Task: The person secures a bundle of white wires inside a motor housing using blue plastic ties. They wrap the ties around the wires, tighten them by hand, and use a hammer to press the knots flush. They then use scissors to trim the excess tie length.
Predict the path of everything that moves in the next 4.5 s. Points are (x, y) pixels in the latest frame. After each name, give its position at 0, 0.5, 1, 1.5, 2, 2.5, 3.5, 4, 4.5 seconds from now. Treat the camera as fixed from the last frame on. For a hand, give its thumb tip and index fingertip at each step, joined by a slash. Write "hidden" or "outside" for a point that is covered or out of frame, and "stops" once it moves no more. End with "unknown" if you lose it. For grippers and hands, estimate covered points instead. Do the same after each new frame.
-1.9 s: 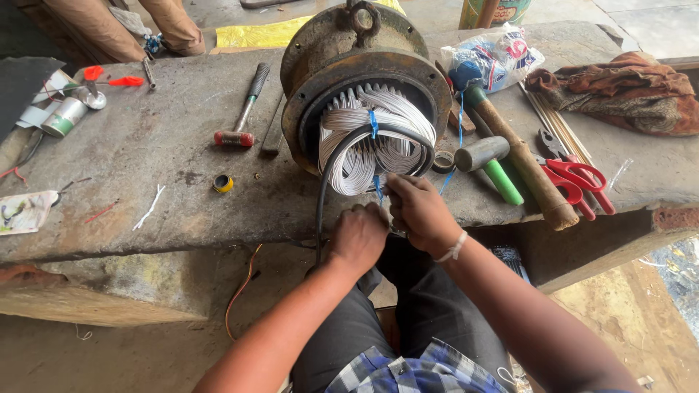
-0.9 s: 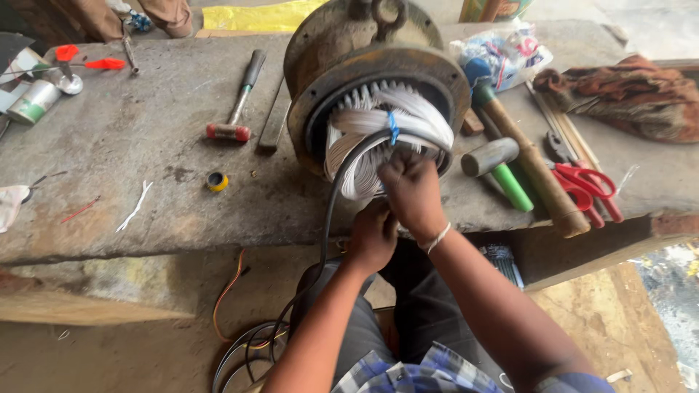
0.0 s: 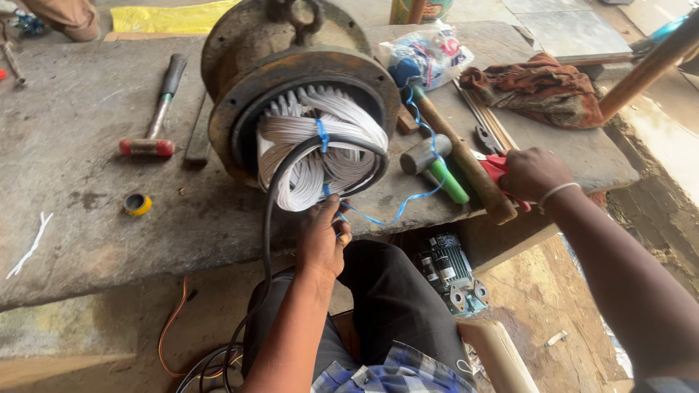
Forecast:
red-handled scissors: (497, 168) (503, 203) (438, 184) (395, 190) (431, 198) (539, 158) (530, 156) stops
blue plastic twine: (402, 207) (371, 207) (363, 214) (359, 218) (364, 223) (394, 223) (406, 182) (388, 190) hidden
metal motor housing with white wire windings: (303, 96) (303, 96) (303, 96) (303, 96) (303, 96) (303, 96) (303, 96) (310, 98) (319, 125)
left hand: (334, 197)/(336, 203) (338, 209)/(349, 209) (340, 209)/(344, 205) (335, 209)/(345, 203) (341, 216)/(347, 212) (367, 256)/(368, 253) (326, 281)/(330, 264) (250, 139)/(223, 139) (241, 173)/(223, 163)
right hand: (503, 182)/(518, 179) (533, 215)/(507, 202) (455, 184)/(445, 179) (405, 192)/(385, 180) (434, 187)/(427, 196) (545, 167)/(553, 167) (426, 96)/(410, 104) (409, 82)/(386, 94) (428, 114)/(404, 116)

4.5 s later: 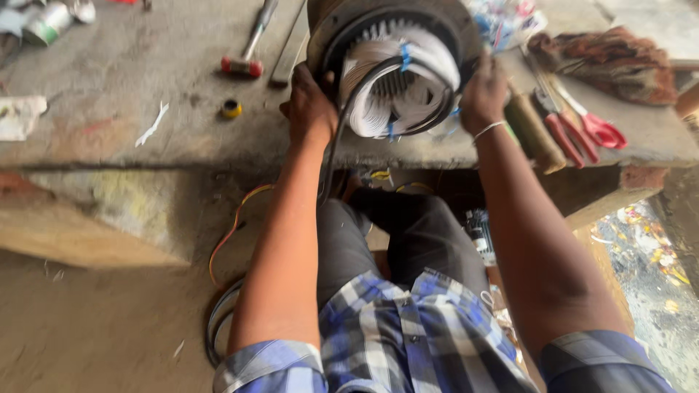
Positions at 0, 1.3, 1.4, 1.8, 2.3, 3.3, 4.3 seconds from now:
blue plastic twine: hidden (453, 137) (444, 143) (446, 139) (457, 133) (461, 103) (459, 118)
metal motor housing with white wire windings: (393, 38) (374, 54) (370, 53) (389, 29) stops
left hand: (328, 62)/(314, 55) (304, 87)/(290, 80) (306, 85)/(287, 76) (352, 109)/(341, 103) (473, 82)/(460, 82) (414, 108)/(404, 94) (408, 109)/(413, 101)
right hand: (494, 24)/(471, 30) (486, 138)/(468, 141) (474, 153)/(457, 161) (421, 187)/(424, 179) (455, 174)/(452, 174) (452, 109)/(451, 102) (450, 114)/(458, 92)

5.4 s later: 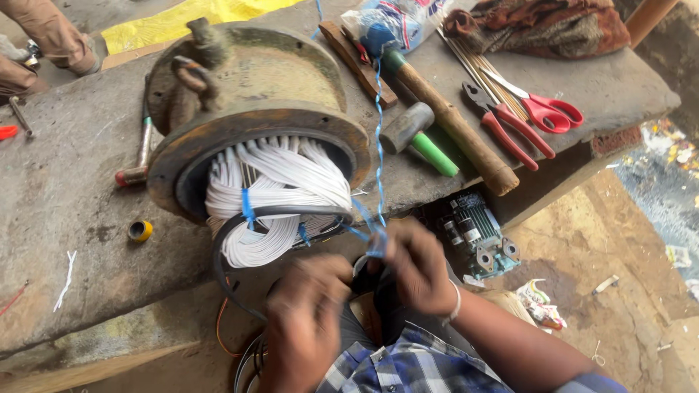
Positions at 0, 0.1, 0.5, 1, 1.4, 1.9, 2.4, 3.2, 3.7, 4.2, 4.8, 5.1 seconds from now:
flat grey metal bar: (167, 138) (167, 138) (167, 138) (167, 138) (167, 138) (167, 138) (167, 138) (157, 146) (144, 168) (207, 238) (461, 265) (446, 293)
blue plastic twine: (380, 202) (378, 182) (385, 171) (393, 175) (339, 250) (375, 216) (367, 232) (330, 234) (341, 242) (351, 249) (375, 256) (370, 256)
left hand: (337, 276)/(340, 268) (306, 239)/(311, 231) (315, 216)/(314, 210) (322, 221)/(315, 226) (331, 276)/(339, 293) (396, 283)/(390, 279) (375, 229)/(395, 230) (342, 273)/(350, 265) (336, 273)/(342, 268) (354, 267)/(358, 275) (358, 274)/(363, 290) (353, 277)/(360, 296)
right hand: (379, 243)/(373, 243) (384, 203)/(377, 206) (357, 191)/(354, 191) (361, 209)/(349, 190) (363, 198)/(367, 187) (372, 237)/(377, 244) (368, 285)/(360, 258) (150, 141)/(160, 111) (160, 175)/(166, 174) (234, 345)/(244, 284) (458, 320)/(441, 315) (475, 354)/(452, 347)

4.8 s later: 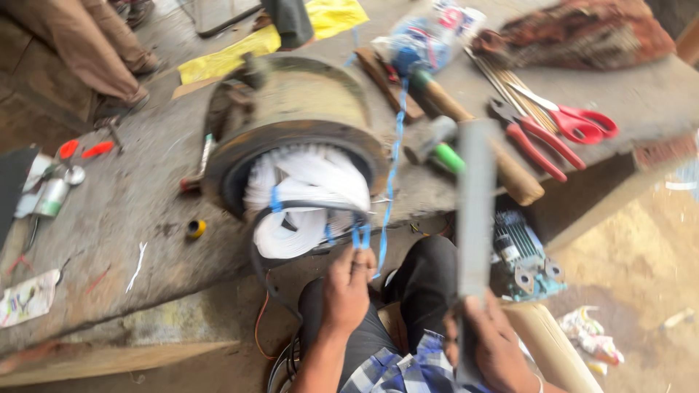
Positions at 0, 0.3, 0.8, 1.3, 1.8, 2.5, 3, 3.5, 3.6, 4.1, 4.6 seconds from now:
flat grey metal bar: (474, 249) (455, 278) (459, 306) (417, 313) (404, 299) (396, 272) (383, 274) (504, 123) (488, 111) (480, 123) (480, 123)
blue plastic twine: (383, 235) (379, 234) (378, 253) (374, 262) (371, 272) (371, 265) (369, 269) (389, 241) (383, 236) (359, 248) (369, 238)
left hand: (365, 250)/(370, 268) (360, 254)/(367, 274) (360, 261)/(367, 282) (358, 265)/(365, 285) (356, 268)/(364, 288) (355, 270)/(363, 291) (351, 273)/(360, 288) (384, 268)/(395, 284) (377, 269)/(388, 285) (354, 272)/(363, 273) (356, 269)/(365, 253)
right hand: (470, 307)/(454, 303) (488, 344)/(465, 337) (463, 357)/(441, 355) (454, 368)/(421, 357) (443, 370)/(419, 359) (441, 360)/(428, 308) (405, 387)/(407, 302) (529, 186)/(532, 143) (507, 154)/(512, 112) (374, 231)/(371, 230) (394, 259)/(385, 246)

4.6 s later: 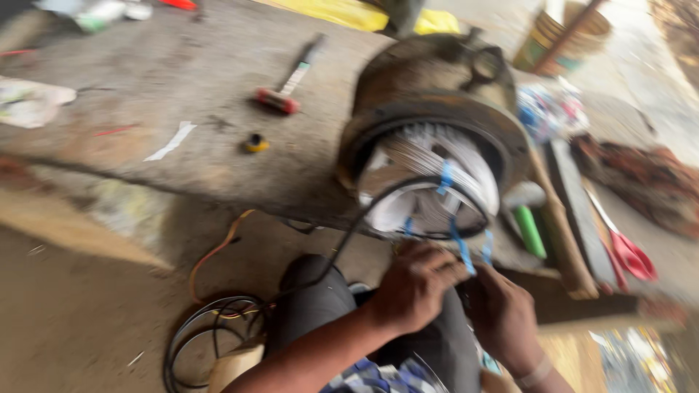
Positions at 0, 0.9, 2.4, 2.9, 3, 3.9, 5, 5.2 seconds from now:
blue plastic twine: (467, 253) (482, 245) (503, 203) (497, 223) (488, 233) (482, 243) (493, 230) (484, 222)
left hand: (449, 276)/(468, 266) (471, 250)/(457, 250) (497, 272)/(498, 252) (451, 312)/(453, 302) (437, 314)/(435, 301) (414, 245)/(415, 234) (450, 296)/(441, 291) (421, 284)/(422, 275)
right hand: (471, 284)/(467, 268) (480, 275)/(484, 266) (429, 230)/(413, 219) (450, 279)/(436, 261) (445, 277)/(437, 265) (433, 275)/(424, 278) (534, 274)/(495, 288) (515, 255)/(505, 274)

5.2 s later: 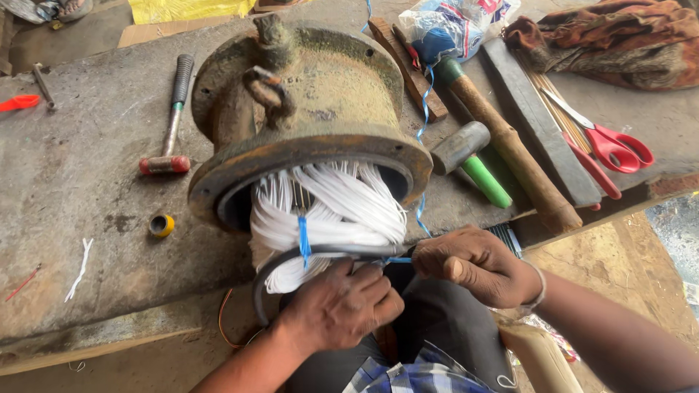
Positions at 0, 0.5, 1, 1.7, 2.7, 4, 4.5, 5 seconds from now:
red-handled scissors: (603, 136) (603, 136) (603, 136) (697, 127) (488, 280) (640, 147) (652, 150) (652, 150)
blue plastic twine: (421, 218) (450, 209) (457, 248) (457, 251) (420, 258) (425, 265) (450, 238) (449, 214)
left hand: (382, 314)/(381, 301) (400, 299)/(381, 290) (396, 276)/(389, 267) (392, 266)/(389, 263) (396, 272)/(405, 277) (426, 328)/(424, 327) (396, 322)/(390, 301) (407, 234)/(420, 192)
right hand: (454, 272)/(462, 280) (459, 317)/(462, 304) (580, 249)/(565, 225) (698, 144)/(687, 142) (533, 293)/(499, 256) (636, 165)/(679, 125) (446, 311)/(447, 300) (459, 228)/(458, 199)

